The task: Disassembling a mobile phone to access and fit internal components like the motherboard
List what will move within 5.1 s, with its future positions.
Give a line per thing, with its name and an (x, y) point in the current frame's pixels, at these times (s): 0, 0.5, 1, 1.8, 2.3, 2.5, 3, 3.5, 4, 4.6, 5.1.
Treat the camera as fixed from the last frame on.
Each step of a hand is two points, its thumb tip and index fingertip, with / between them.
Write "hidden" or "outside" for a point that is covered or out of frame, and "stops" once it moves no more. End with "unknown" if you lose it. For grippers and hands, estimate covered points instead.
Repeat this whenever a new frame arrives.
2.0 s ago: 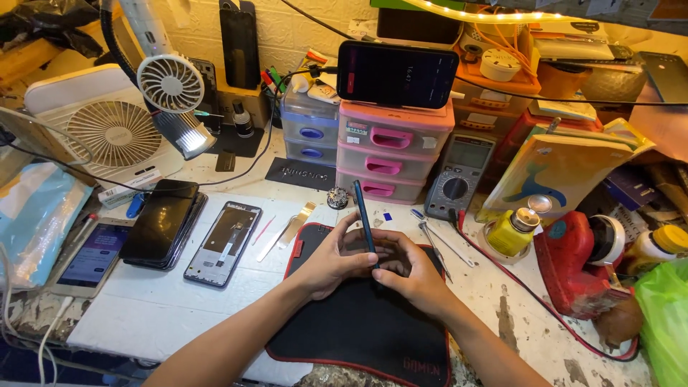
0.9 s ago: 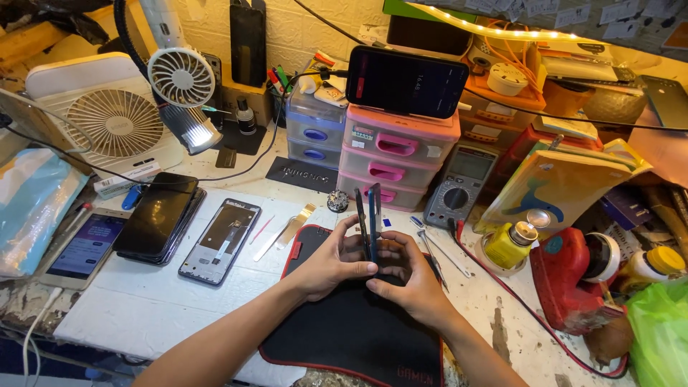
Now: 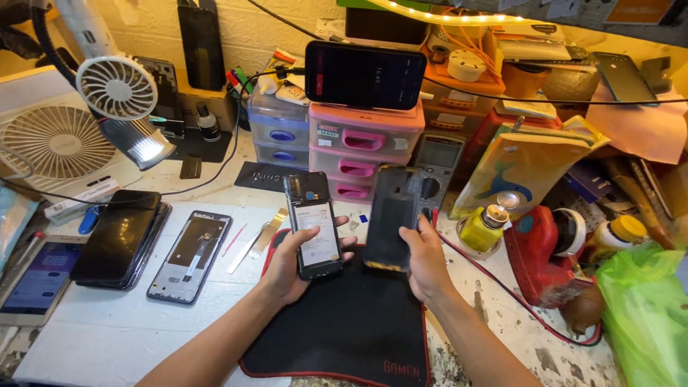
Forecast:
black phone body with battery: (314, 225) (292, 213) (311, 225) (317, 225) (307, 220) (306, 221) (306, 220) (305, 223) (303, 230) (302, 231) (308, 233)
dark phone back cover: (392, 218) (389, 193) (369, 185) (364, 186) stops
metal tweezers: hidden hidden hidden hidden (403, 243) (404, 240) (400, 242) (393, 221) (379, 225) (376, 226) (367, 237)
left hand: (319, 227)/(332, 211) (293, 211)/(314, 198) (286, 201)/(338, 207) (290, 205)/(338, 213) (277, 199)/(330, 207) (277, 199)/(329, 207) (277, 199)/(330, 206) (278, 200)/(326, 209) (275, 199)/(322, 207) (276, 199)/(319, 206) (284, 202)/(330, 214)
right hand: (404, 230)/(405, 208) (393, 206)/(394, 192) (379, 198)/(384, 192) (386, 225)/(388, 226) (410, 264)/(417, 257) (410, 261)/(414, 248) (398, 228)/(396, 223) (393, 212)/(383, 223) (375, 225)/(378, 218) (372, 227)/(376, 221) (362, 234)/(367, 232)

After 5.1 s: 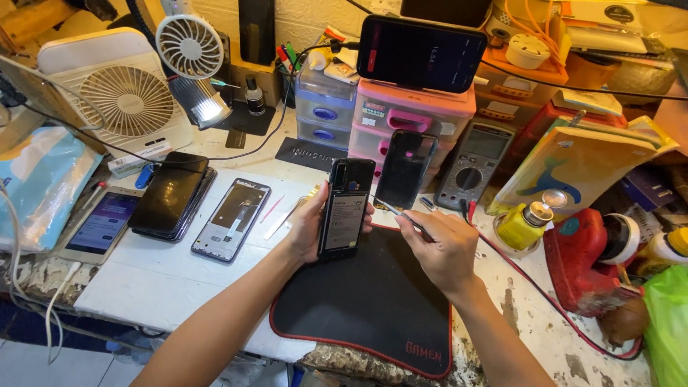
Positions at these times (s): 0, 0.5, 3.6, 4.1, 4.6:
black phone body with battery: (345, 210) (362, 236) (379, 200) (346, 225) (336, 217)
metal tweezers: (405, 219) (403, 223) hidden (410, 199) (416, 221)
left hand: (325, 178)/(368, 194) (361, 201)/(392, 234) (373, 225)/(377, 217) (373, 203)/(358, 232) (339, 196)/(335, 224)
right hand: (399, 216)/(405, 216) (408, 226)/(402, 233) unknown

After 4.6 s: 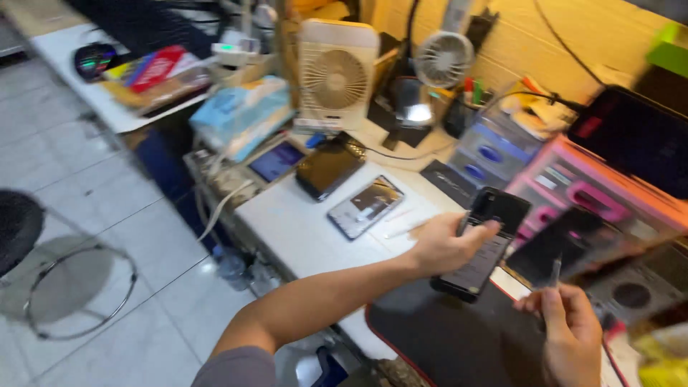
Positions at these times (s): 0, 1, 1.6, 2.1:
black phone body with battery: (480, 244) (293, 303) (322, 293) (368, 278)
metal tweezers: (554, 288) (324, 281) (353, 271) (397, 263)
left hand: (495, 226)/(474, 250) (282, 272)/(299, 275) (320, 275)/(316, 263) (317, 247)/(330, 281)
right hand: (551, 292)/(542, 296) (309, 291)/(313, 289) (331, 267)/(325, 271) (378, 257)/(369, 262)

